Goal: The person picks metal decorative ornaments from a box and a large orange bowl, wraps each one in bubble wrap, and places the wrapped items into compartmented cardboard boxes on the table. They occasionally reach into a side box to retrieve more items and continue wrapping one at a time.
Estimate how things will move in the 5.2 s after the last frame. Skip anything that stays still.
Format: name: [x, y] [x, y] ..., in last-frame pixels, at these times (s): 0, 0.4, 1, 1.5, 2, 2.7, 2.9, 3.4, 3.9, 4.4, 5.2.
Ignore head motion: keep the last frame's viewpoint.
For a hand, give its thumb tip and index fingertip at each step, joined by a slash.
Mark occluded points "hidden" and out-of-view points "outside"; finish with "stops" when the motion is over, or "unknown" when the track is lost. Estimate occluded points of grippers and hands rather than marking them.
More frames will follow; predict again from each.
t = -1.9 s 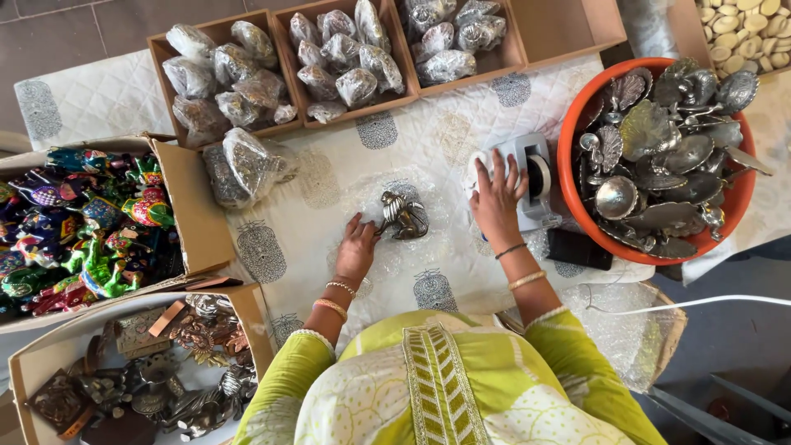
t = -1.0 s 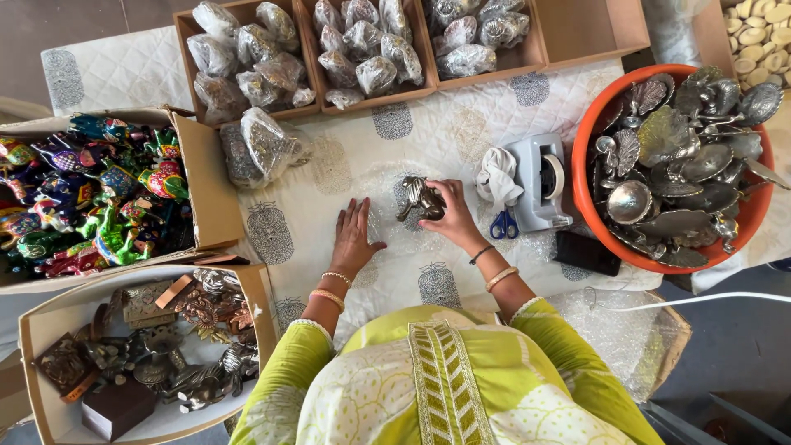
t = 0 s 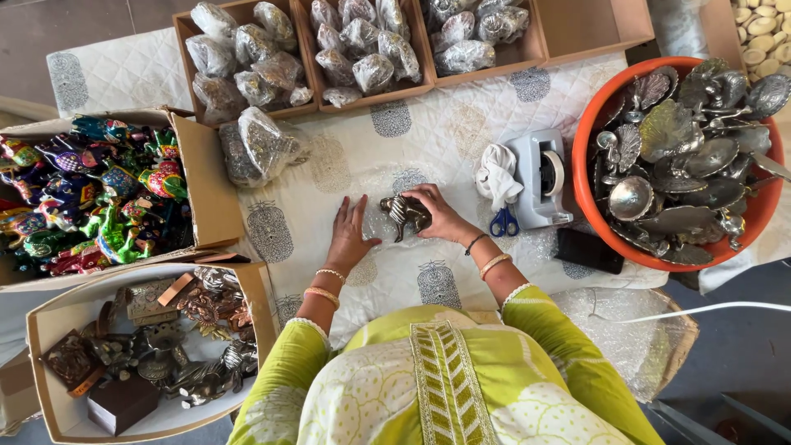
clear bubble wrap sheet: [402, 218] [405, 211] [418, 213] [417, 203] [410, 211] [413, 214] [420, 216] [407, 214] [399, 215] [404, 209] [408, 215]
left hand: [380, 244]/[361, 194] [375, 189]/[344, 160] [401, 214]/[410, 208] [405, 232]/[413, 212] [407, 236]/[413, 214] [404, 235]/[414, 207] [403, 232]/[414, 208] [399, 232]/[411, 211] [383, 224]/[375, 196] [406, 216]/[406, 206] [421, 256]/[427, 232]
right hand: [418, 235]/[404, 193] [419, 238]/[418, 195] [431, 227]/[430, 207] [419, 169]/[449, 133] [424, 216]/[416, 203] [421, 239]/[414, 229] [457, 208]/[458, 193] [431, 210]/[418, 195] [415, 218]/[403, 200] [417, 218]/[402, 209] [418, 209]/[414, 203]

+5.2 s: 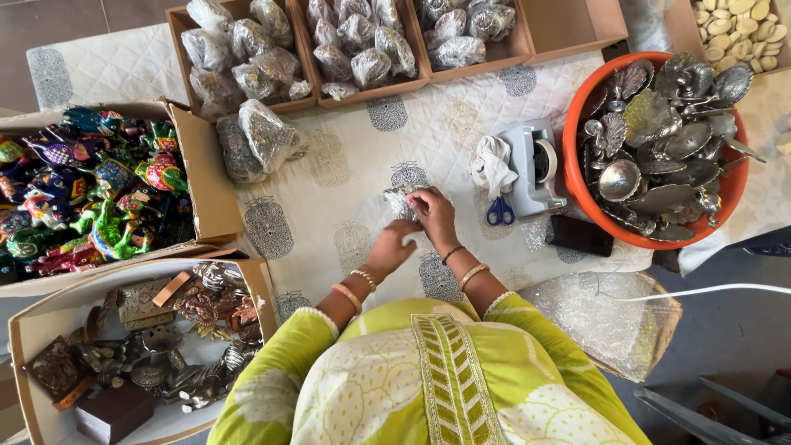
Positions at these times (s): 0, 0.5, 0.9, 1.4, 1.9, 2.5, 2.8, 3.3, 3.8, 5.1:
clear bubble wrap sheet: [402, 208] [408, 212] [413, 213] [413, 213] [410, 214] [413, 211] [413, 211] [417, 205] [417, 203] [416, 198]
left hand: [416, 248]/[421, 224] [403, 203]/[406, 196] [400, 200]/[409, 192] [396, 199]/[410, 195] [399, 203]/[409, 199] [387, 209]/[408, 196] [399, 213]/[407, 199] [403, 212]/[409, 200] [403, 212]/[408, 203] [404, 239]/[413, 199]
right hand: [412, 201]/[408, 195] [412, 204]/[413, 197] [406, 209]/[415, 191] [413, 199]/[421, 189] [414, 199]/[416, 197] [410, 202]/[418, 197] [418, 205]/[424, 199] [409, 246]/[409, 230] [422, 224]/[420, 215] [417, 210]/[424, 194]

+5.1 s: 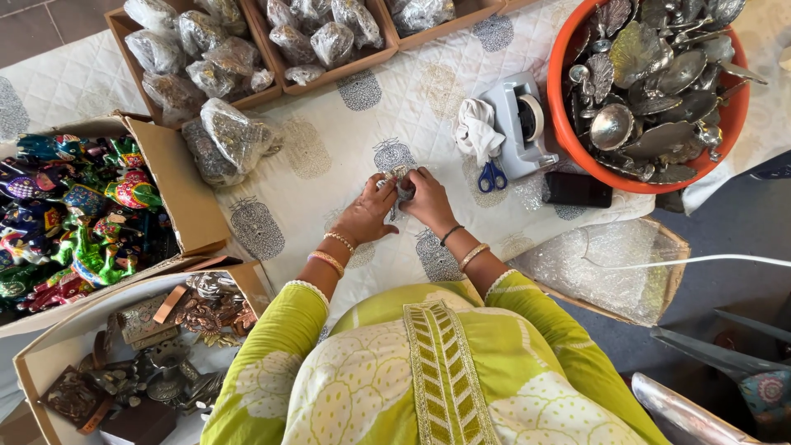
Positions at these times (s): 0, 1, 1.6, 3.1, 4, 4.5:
left hand: [394, 234]/[397, 192] [398, 216]/[403, 194] [400, 217]/[406, 189] [399, 215]/[413, 193] [395, 220]/[409, 197] [393, 220]/[407, 198]
right hand: [403, 202]/[407, 185] [399, 203]/[403, 185] [419, 226]/[434, 176] [414, 178]/[418, 169] [428, 208]/[417, 182] [409, 188]/[406, 175]

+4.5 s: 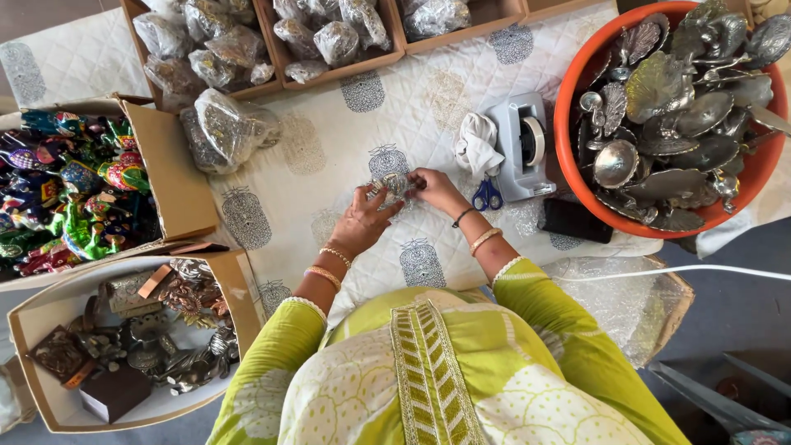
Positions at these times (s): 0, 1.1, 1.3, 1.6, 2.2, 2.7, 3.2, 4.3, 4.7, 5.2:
left hand: [386, 226]/[402, 205] [388, 226]/[403, 205] [389, 225]/[403, 205] [389, 227]/[404, 206] [388, 226]/[403, 205] [389, 227]/[402, 203] [389, 226]/[401, 201] [394, 226]/[388, 188] [390, 218]/[389, 190] [384, 208]/[386, 189]
right hand: [407, 194]/[407, 180] [411, 189]/[409, 180] [407, 189]/[408, 179] [413, 186]/[410, 177] [408, 189]/[409, 181] [415, 186]/[413, 186] [416, 194]/[401, 187] [391, 209]/[393, 190] [395, 223]/[392, 200] [391, 217]/[392, 199]

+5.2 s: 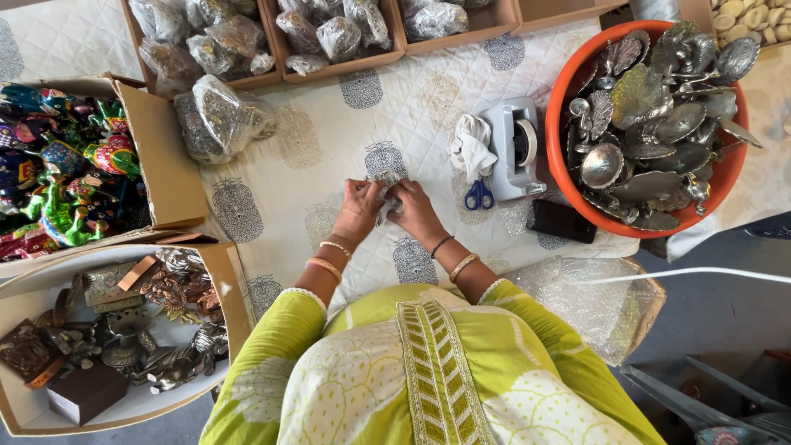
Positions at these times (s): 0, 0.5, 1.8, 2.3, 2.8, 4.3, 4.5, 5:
strip of clear tape: hidden hidden hidden hidden hidden [536, 171] [528, 182] [538, 196]
left hand: [383, 204]/[386, 185] [380, 213]/[384, 183] [377, 199]/[379, 194] [389, 217]/[384, 197] stops
right hand: [389, 213]/[391, 195] [385, 214]/[388, 177] [390, 205]/[388, 191] [400, 202]/[388, 185] [393, 199]/[384, 184] [538, 185]/[541, 184] [544, 186]/[546, 185] [541, 204]/[552, 197]

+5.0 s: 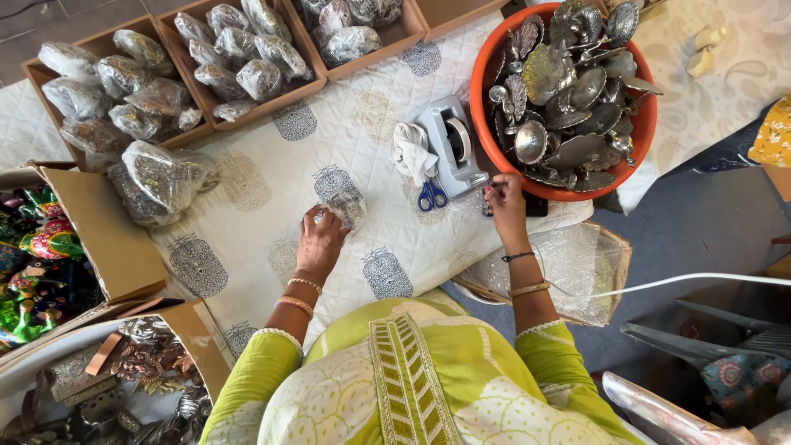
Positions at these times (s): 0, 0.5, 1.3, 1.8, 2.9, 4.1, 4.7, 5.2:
strip of clear tape: [482, 182] [472, 196] [337, 212] [339, 214] hidden hidden hidden hidden
right hand: [487, 188]/[495, 180] [474, 192]/[474, 194] [340, 214]/[333, 207] [339, 216]/[339, 205] [346, 214]/[350, 203] [355, 235]/[351, 226] [357, 220]/[356, 211] [362, 211]/[359, 198]

